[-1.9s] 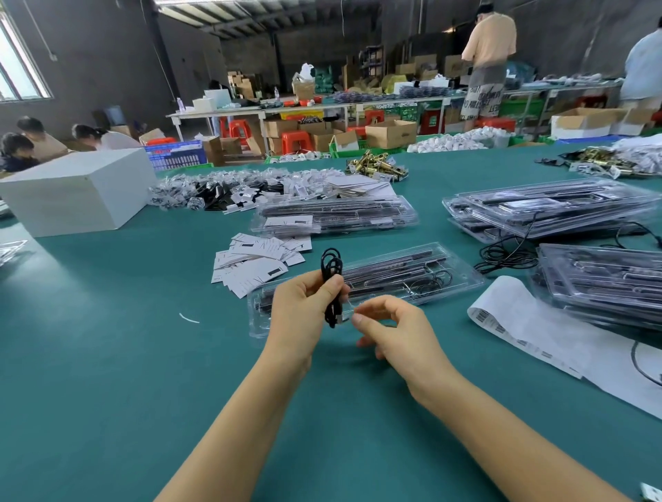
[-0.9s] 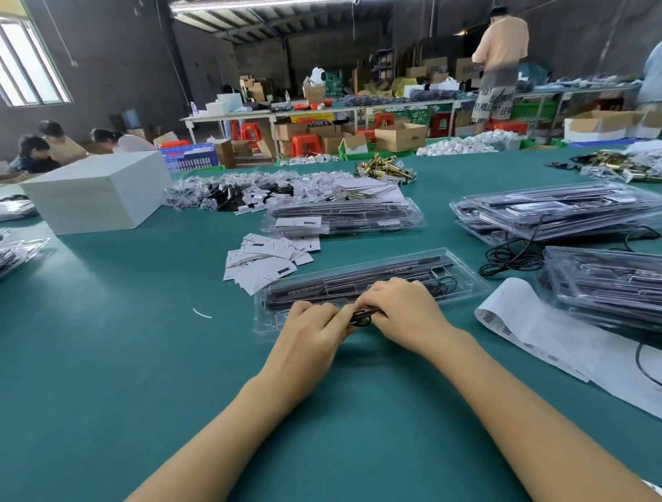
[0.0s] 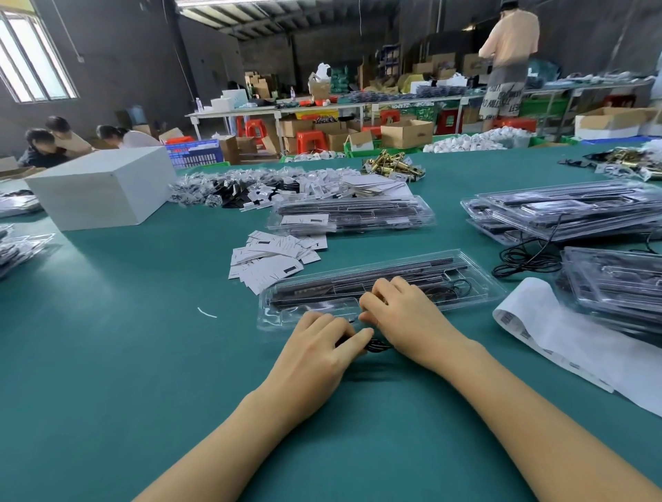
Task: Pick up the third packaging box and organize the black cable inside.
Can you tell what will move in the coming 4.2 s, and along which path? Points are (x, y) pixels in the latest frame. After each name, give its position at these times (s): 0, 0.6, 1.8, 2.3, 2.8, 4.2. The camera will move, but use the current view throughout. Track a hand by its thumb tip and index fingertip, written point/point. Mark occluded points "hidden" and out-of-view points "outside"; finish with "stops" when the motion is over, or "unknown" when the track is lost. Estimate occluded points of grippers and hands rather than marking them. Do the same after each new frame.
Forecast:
coiled black cable: (370, 341) (365, 333) (349, 317) (340, 318) (336, 319) (333, 319)
left hand: (348, 343)/(363, 330) (336, 351)/(352, 338) (329, 319)/(337, 314) (323, 323)/(330, 309) (303, 331)/(325, 309) (312, 321)/(328, 306)
right hand: (362, 311)/(373, 309) (352, 319)/(356, 294) (362, 301)/(332, 301) (348, 300)/(352, 293) (346, 306)/(356, 299) (370, 319)/(369, 311)

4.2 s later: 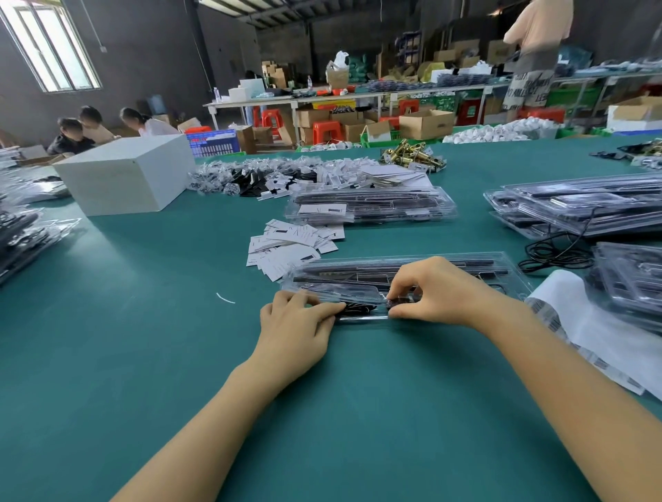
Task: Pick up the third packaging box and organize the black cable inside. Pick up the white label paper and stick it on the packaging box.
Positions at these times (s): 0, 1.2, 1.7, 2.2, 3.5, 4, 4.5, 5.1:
clear plastic packaging box with black rods: (405, 286) (409, 284) (410, 281) (415, 282) (417, 282) stops
white label card: (289, 260) (289, 260) (289, 260) (289, 260) (268, 254) (328, 322) (361, 308) (369, 302)
left hand: (330, 309)/(346, 296) (322, 311)/(314, 291) (326, 310)/(321, 294) (327, 312)/(327, 299) (245, 261)/(250, 267) (291, 318)/(300, 309) (325, 311)/(336, 302) (333, 300)/(344, 298)
right hand: (389, 310)/(388, 302) (387, 310)/(387, 307) (408, 310)/(416, 303) (362, 323)/(359, 295) (358, 291)/(362, 291) (358, 284)/(361, 289) (356, 283)/(362, 292) (354, 285)/(364, 295)

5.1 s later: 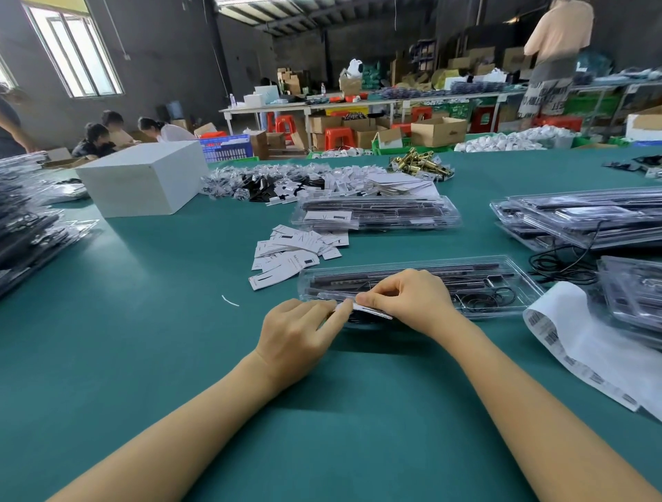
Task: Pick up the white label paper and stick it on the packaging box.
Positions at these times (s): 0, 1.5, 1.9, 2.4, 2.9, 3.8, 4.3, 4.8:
coiled black cable: (362, 317) (362, 317) (362, 317) (362, 317) (362, 317) (349, 290) (347, 291) hidden
clear plastic packaging box with black rods: (419, 290) (414, 290) (414, 290) (419, 288) (416, 289) (420, 272) (417, 273) (390, 276)
white label card: (367, 309) (348, 308) (348, 310) (350, 307) (350, 306) (356, 306) (354, 307) (336, 298)
left hand: (332, 306)/(342, 304) (362, 341)/(356, 305) (361, 344)/(346, 314) (312, 308)/(307, 294) (311, 308)/(305, 302) (307, 298)/(311, 297) (301, 299)/(306, 298) (295, 295)/(296, 295)
right hand: (353, 293)/(363, 302) (372, 316)/(379, 312) (375, 319)/(372, 309) (382, 314)/(386, 314) (388, 313)/(390, 315) (409, 312)/(412, 313) (417, 302)/(420, 306) (423, 295)/(434, 284)

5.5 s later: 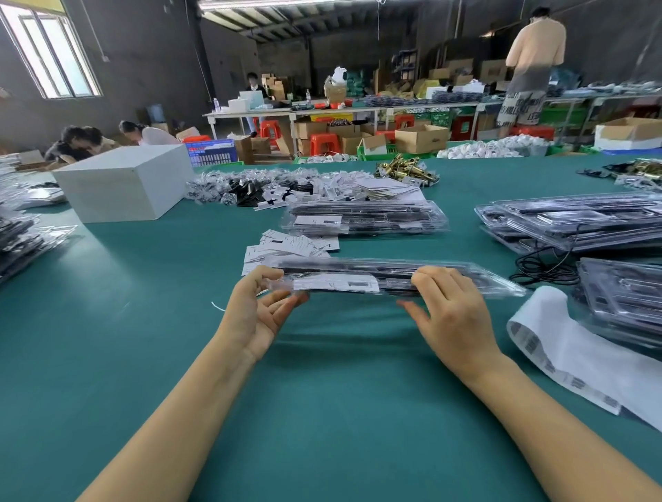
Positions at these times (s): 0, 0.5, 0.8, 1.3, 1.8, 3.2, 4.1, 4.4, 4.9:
coiled black cable: hidden hidden hidden (579, 98) (491, 251) (460, 288) (480, 298) (488, 301) (488, 301)
clear plastic packaging box with black rods: (393, 277) (393, 271) (393, 268) (518, 107) (411, 253) (393, 278) (385, 297) (405, 296) (402, 297)
white label card: (336, 284) (344, 275) (356, 280) hidden hidden hidden hidden (499, 309) (499, 309)
left hand: (284, 276)/(283, 275) (283, 251)/(286, 254) (298, 258)/(299, 253) (304, 269)/(316, 279) (336, 298)/(317, 266) (323, 295)/(306, 271) (296, 302)/(275, 320) (302, 304)/(295, 300) (300, 301)/(287, 299)
right hand: (409, 296)/(419, 283) (425, 284)/(424, 282) (402, 286)/(403, 283) (518, 163)/(513, 183) (448, 256)/(435, 262) (458, 262)/(451, 268) (460, 292)/(468, 289) (397, 308)/(409, 283) (460, 300)/(463, 260)

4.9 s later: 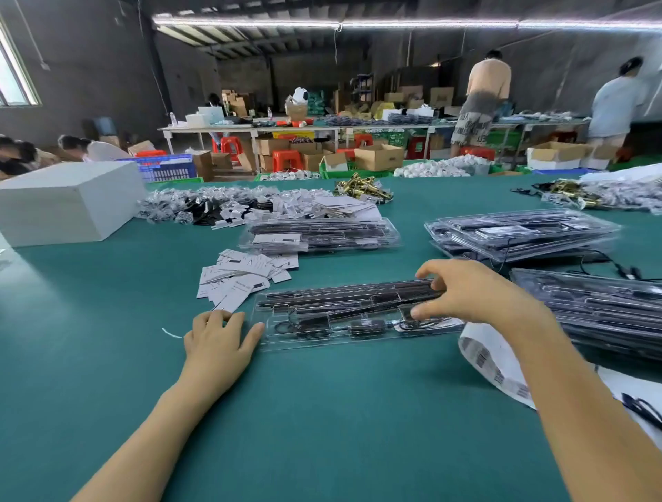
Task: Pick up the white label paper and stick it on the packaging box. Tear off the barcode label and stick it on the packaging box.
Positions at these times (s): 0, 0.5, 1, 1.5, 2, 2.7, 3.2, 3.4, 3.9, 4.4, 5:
long barcode sticker sheet: (512, 367) (510, 362) (349, 318) (342, 336) (325, 330) (350, 296) (325, 310) (319, 313) (313, 319) (309, 335) (311, 326)
small barcode sticker: hidden hidden hidden (319, 346) (318, 380) (332, 302) (315, 304) (308, 298) (313, 309) (313, 314) (341, 314)
left hand: (258, 322)/(245, 320) (256, 324)/(241, 314) (325, 323)/(299, 285) (315, 311)/(299, 274) (289, 304)/(281, 294) (323, 331)/(319, 309) (314, 335)/(317, 308) (307, 321)/(315, 312) (314, 334)/(318, 316) (314, 340)/(320, 317) (315, 341)/(322, 326)
right hand: (409, 313)/(412, 275) (456, 351)/(447, 311) (370, 268)/(329, 285) (382, 278)/(320, 300) (342, 305)/(313, 311) (378, 295)/(379, 289) (371, 290)/(379, 284) (364, 290)/(382, 273) (317, 334)/(327, 313) (325, 327)/(331, 318) (337, 317)/(336, 320)

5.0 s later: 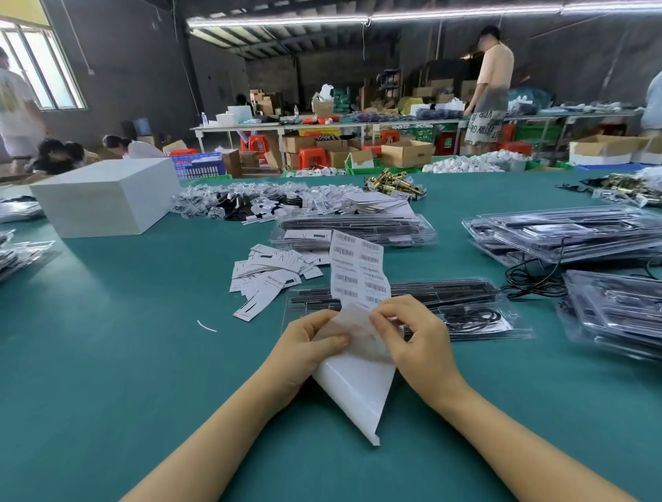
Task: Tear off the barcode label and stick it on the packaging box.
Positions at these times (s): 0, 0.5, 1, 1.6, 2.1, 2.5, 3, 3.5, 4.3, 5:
long barcode sticker sheet: (357, 326) (346, 334) (389, 343) (488, 387) (569, 355) (611, 359) (595, 354) stops
small barcode sticker: (379, 314) (400, 287) (401, 244) (429, 250) (507, 245) (535, 249) (484, 279) (401, 307) (320, 311) (322, 312)
left hand: (351, 340)/(358, 325) (329, 320)/(319, 283) (365, 333)/(365, 311) (444, 404)/(448, 354) (425, 394)/(428, 335) (419, 387)/(421, 330) (404, 374)/(409, 340) (316, 310)/(322, 301) (297, 313)/(305, 319) (306, 305)/(308, 312)
right hand: (374, 316)/(373, 320) (418, 294)/(412, 294) (379, 301)/(398, 246) (398, 328)/(423, 255) (467, 300)/(503, 252) (511, 310)/(535, 256) (493, 276)/(501, 275) (406, 304)/(413, 303) (339, 301)/(339, 319) (335, 301)/(336, 314)

